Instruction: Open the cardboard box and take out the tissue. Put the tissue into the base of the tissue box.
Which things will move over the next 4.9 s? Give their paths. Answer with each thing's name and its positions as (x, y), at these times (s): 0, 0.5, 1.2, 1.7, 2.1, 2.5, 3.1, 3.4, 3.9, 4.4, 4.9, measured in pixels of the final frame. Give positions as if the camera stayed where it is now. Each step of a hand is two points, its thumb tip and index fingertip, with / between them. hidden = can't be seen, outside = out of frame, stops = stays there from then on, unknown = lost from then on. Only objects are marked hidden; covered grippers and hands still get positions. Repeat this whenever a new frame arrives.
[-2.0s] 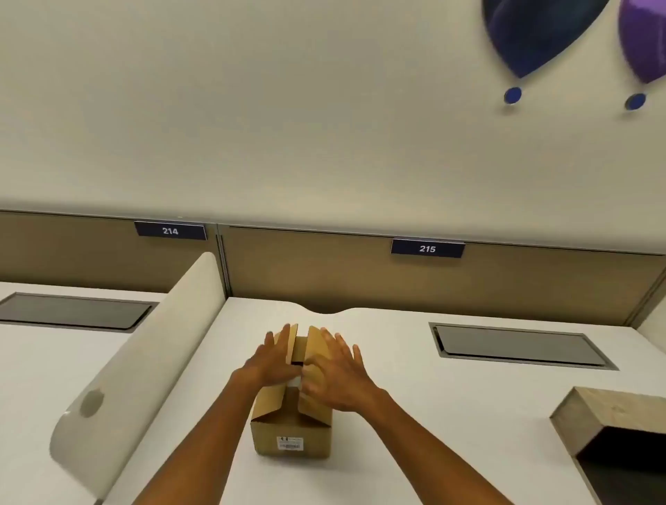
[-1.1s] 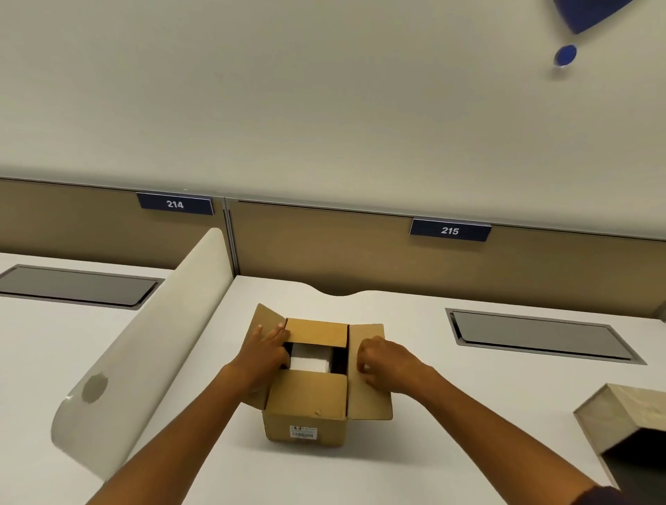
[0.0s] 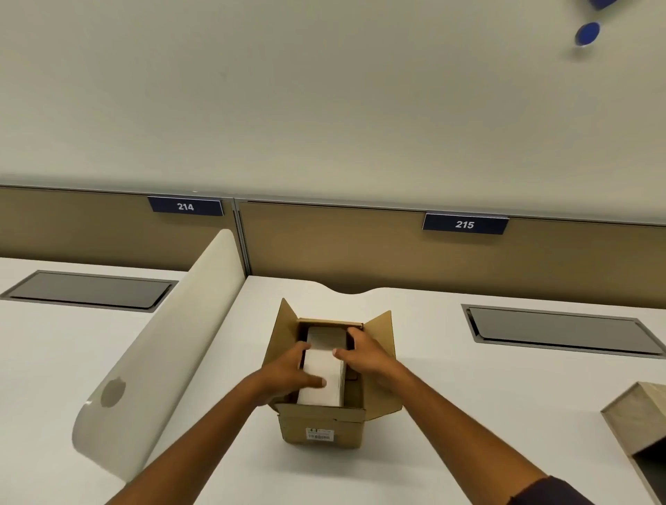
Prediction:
stack of white tissues: (324, 370) (324, 374) (322, 379) (318, 381) (316, 371) (327, 352) (482, 368) (607, 407) outside outside outside
left hand: (328, 383)/(317, 346) (332, 366)/(306, 351) (327, 376)/(312, 364) (329, 377)/(325, 368) (336, 350)/(315, 340) (344, 323)/(312, 308) (491, 342)/(416, 308) (622, 431)/(541, 410) outside/(583, 403) outside/(582, 478) outside/(553, 496)
right hand: (332, 349)/(345, 325) (331, 358)/(338, 368) (326, 359)/(331, 371) (310, 359)/(317, 367) (311, 339)/(310, 353) (325, 315)/(324, 329) (477, 318)/(462, 336) (588, 360)/(566, 380) outside outside outside

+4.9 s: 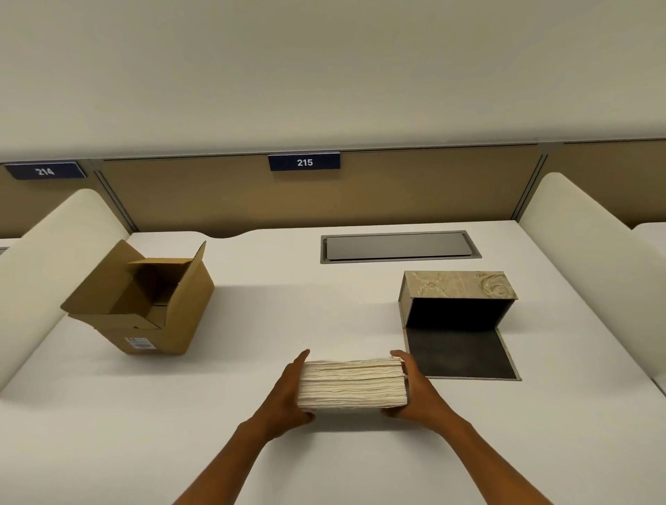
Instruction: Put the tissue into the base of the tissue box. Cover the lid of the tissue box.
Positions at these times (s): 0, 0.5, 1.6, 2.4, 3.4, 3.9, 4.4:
stack of white tissues: (352, 383) (351, 382) (471, 340) (464, 328) stops
left hand: (313, 416)/(306, 353) (312, 412)/(311, 372) (427, 337)/(432, 345) (417, 325)/(411, 323) (422, 318)/(407, 316) (413, 288)/(411, 294) (414, 302)/(411, 304)
right hand: (376, 413)/(387, 354) (379, 409)/(388, 363) (507, 341)/(506, 336) (498, 325)/(506, 318) (499, 321)/(513, 318) (512, 292)/(513, 287) (517, 303)/(519, 298)

